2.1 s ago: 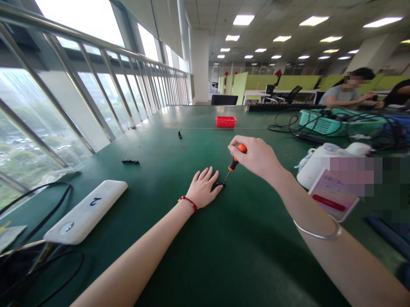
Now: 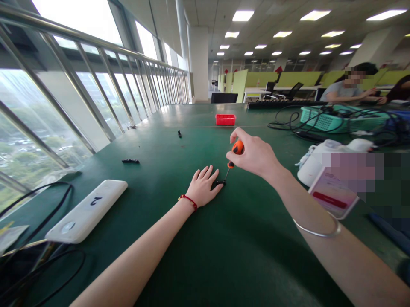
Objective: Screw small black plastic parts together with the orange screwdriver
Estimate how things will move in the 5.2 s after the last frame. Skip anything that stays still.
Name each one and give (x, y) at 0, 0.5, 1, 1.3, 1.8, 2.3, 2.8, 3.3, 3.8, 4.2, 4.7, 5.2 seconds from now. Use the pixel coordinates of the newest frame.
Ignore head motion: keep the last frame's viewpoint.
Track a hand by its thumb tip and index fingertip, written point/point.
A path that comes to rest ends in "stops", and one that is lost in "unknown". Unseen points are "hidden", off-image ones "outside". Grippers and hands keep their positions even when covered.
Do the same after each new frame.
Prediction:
right hand: (228, 151)/(232, 149) (227, 149)/(231, 150) (225, 150)/(231, 152) (225, 150)/(232, 153) (227, 151)/(230, 150) (227, 149)/(233, 154) (228, 150)/(232, 151) (227, 150)/(230, 154) (227, 152)/(227, 149) (224, 154)/(230, 154) (222, 151)/(228, 158) (221, 151)/(228, 159)

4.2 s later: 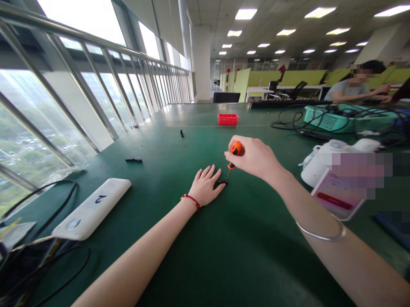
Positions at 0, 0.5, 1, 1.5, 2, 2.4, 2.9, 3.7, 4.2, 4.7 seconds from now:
orange and black screwdriver: (233, 159) (230, 160) (230, 161) (230, 161) (229, 161) (229, 161) (228, 161) (226, 161) (226, 157) (223, 157)
right hand: (228, 154)/(233, 154) (225, 151)/(231, 158) (224, 151)/(231, 158) (223, 151)/(230, 158) (223, 151)/(230, 158) (222, 151)/(229, 159) (223, 154)/(227, 156) (220, 154)/(224, 151) (219, 157)/(224, 145) (215, 156)/(223, 149)

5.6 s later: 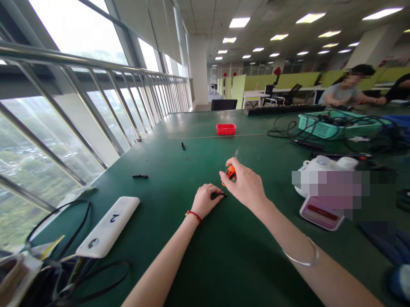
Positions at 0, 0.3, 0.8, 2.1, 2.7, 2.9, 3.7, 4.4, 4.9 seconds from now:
orange and black screwdriver: (229, 176) (228, 174) (228, 170) (241, 210) (242, 207) (242, 208) (241, 211) (242, 212) (245, 217)
black plastic part: (219, 194) (219, 194) (219, 193) (219, 191) (219, 191) (219, 192) (221, 194) (222, 200) (218, 203)
right hand: (222, 172)/(227, 170) (224, 171)/(227, 168) (222, 168)/(226, 168) (226, 197)/(224, 192) (225, 192)/(226, 192) (225, 194)/(227, 193) (224, 198)/(223, 196) (226, 202)/(224, 201) (225, 203)/(225, 204)

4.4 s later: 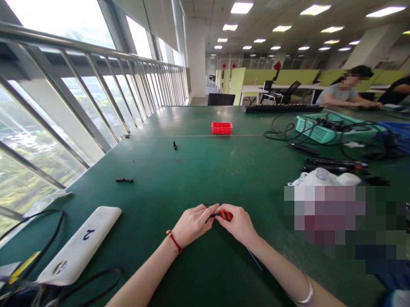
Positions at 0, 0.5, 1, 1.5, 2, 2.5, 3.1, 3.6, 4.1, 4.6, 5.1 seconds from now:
orange and black screwdriver: (234, 229) (238, 235) (241, 232) (241, 233) (240, 234) (240, 234) (241, 235) (241, 235) (241, 236) (234, 242) (237, 251)
black plastic part: (213, 215) (209, 218) (209, 212) (156, 204) (144, 205) (146, 206) stops
small black plastic piece: hidden hidden hidden hidden hidden hidden hidden hidden hidden (194, 217) (211, 224)
left hand: (211, 218)/(219, 208) (211, 219)/(213, 219) (209, 215)/(211, 215) (158, 210)/(156, 209) (142, 207)/(139, 209) (146, 208)/(142, 210) (146, 206)/(142, 209) (145, 208)/(143, 210) (142, 207)/(142, 207) (191, 223)/(196, 218) (208, 227)/(213, 220)
right hand: (218, 217)/(216, 216) (217, 218)/(217, 218) (223, 210)/(222, 213) (223, 210)/(221, 215) (222, 211)/(220, 215) (222, 212)/(220, 215) (222, 212)/(220, 215) (222, 213)/(220, 216) (222, 213)/(220, 215) (214, 219)/(214, 221) (212, 221)/(217, 230)

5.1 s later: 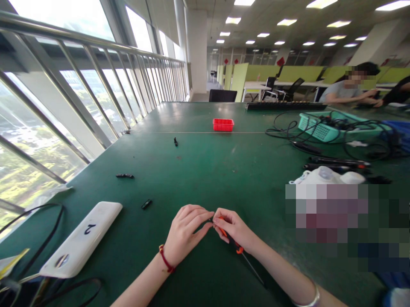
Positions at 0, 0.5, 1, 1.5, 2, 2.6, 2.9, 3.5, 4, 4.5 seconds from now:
orange and black screwdriver: (238, 247) (241, 245) (241, 249) (241, 249) (241, 249) (241, 249) (238, 218) (251, 196) (233, 176) (232, 177)
black plastic part: (147, 205) (147, 205) (147, 205) (147, 203) (148, 203) (147, 202) (164, 202) (216, 197) stops
small black plastic piece: (211, 221) (210, 224) (201, 220) (144, 202) hidden hidden hidden hidden hidden hidden
left hand: (209, 223)/(214, 216) (208, 224)/(211, 225) (196, 220)/(198, 221) (146, 204)/(144, 204) (147, 204)/(144, 205) (147, 206)/(143, 204) (166, 205)/(164, 204) (216, 200)/(216, 197) stops
right hand: (213, 217)/(218, 226) (213, 222)/(217, 230) (213, 221)/(219, 231) (213, 225)/(218, 233) (212, 225)/(218, 233) (214, 226)/(218, 231) (235, 211)/(234, 206) (245, 192)/(250, 190) (231, 169)/(235, 171) (231, 169)/(234, 172)

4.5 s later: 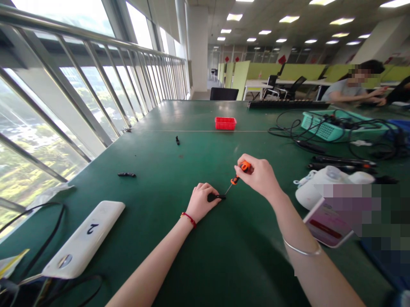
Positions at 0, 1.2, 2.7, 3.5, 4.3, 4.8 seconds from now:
left hand: (220, 199)/(218, 197) (220, 199)/(218, 197) (218, 200)/(220, 196) (219, 199)/(221, 196) (222, 214)/(226, 219) unknown
right hand: (237, 168)/(240, 171) (237, 171)/(236, 171) (231, 174)/(233, 172) (232, 169)/(236, 177) (233, 170)/(235, 174) (228, 171)/(237, 180)

